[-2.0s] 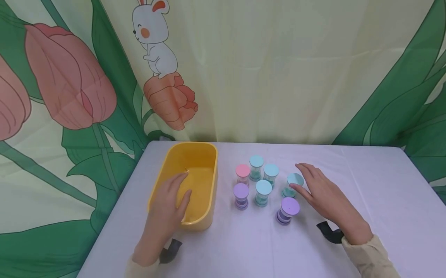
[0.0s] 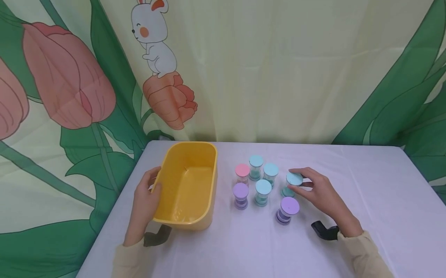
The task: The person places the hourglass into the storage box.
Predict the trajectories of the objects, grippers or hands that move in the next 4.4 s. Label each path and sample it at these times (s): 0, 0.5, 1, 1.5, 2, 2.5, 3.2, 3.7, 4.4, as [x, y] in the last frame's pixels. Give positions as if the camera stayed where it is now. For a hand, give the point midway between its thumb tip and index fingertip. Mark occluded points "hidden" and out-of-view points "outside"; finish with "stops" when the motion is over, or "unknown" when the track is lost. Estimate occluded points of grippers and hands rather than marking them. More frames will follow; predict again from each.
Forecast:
teal hourglass: [292, 185] [293, 177] [290, 166] [290, 160] [276, 153] [259, 147] [235, 147] [218, 148] [198, 152]
right hand: [293, 181] [294, 172] [293, 161] [292, 155] [277, 147] [259, 142] [233, 143] [214, 144] [193, 149]

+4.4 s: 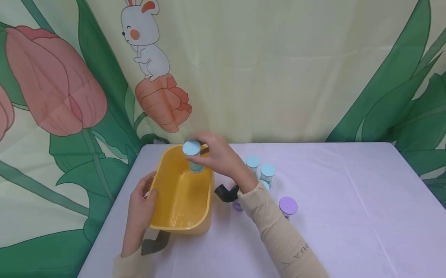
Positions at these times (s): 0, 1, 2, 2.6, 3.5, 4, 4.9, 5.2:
teal hourglass: [194, 156] [186, 159] [180, 165] [181, 167] stops
right hand: [188, 152] [180, 156] [173, 161] [175, 165] [176, 166] [175, 161] [177, 150] [183, 149]

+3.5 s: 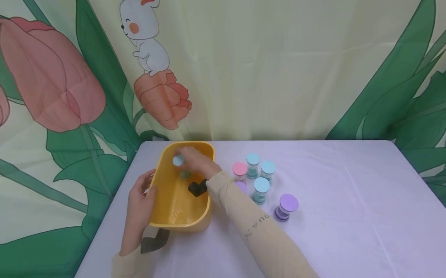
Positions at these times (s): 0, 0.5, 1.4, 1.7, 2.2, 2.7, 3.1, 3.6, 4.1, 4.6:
right hand: [176, 163] [175, 159] [177, 147] [184, 146] [206, 147] [227, 156] [243, 160] [257, 168] [268, 176] [273, 182]

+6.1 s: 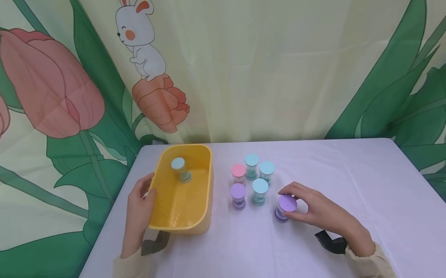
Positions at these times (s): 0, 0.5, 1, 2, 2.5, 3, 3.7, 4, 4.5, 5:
purple hourglass: [284, 208] [284, 209] [286, 205] [283, 191] [276, 186] [262, 182] [242, 171] [236, 171] [225, 167] [215, 163]
right hand: [284, 207] [284, 207] [285, 202] [283, 185] [274, 181] [260, 177] [241, 167] [234, 166] [222, 162] [212, 159]

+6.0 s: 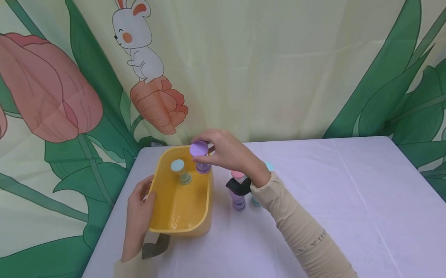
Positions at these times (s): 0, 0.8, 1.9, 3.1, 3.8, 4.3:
purple hourglass: [201, 157] [194, 155] [192, 160] [193, 166] [194, 170] [195, 171]
right hand: [195, 154] [188, 153] [186, 158] [187, 166] stops

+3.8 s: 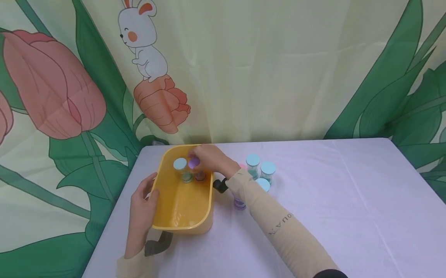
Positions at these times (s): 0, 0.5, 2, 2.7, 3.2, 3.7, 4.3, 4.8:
teal hourglass: [263, 186] [263, 186] [263, 186] [263, 186] [263, 186] [263, 186] [267, 196] [266, 192]
right hand: [192, 166] [192, 163] [222, 174] [240, 182] [252, 186] [259, 188] [260, 189] [257, 186]

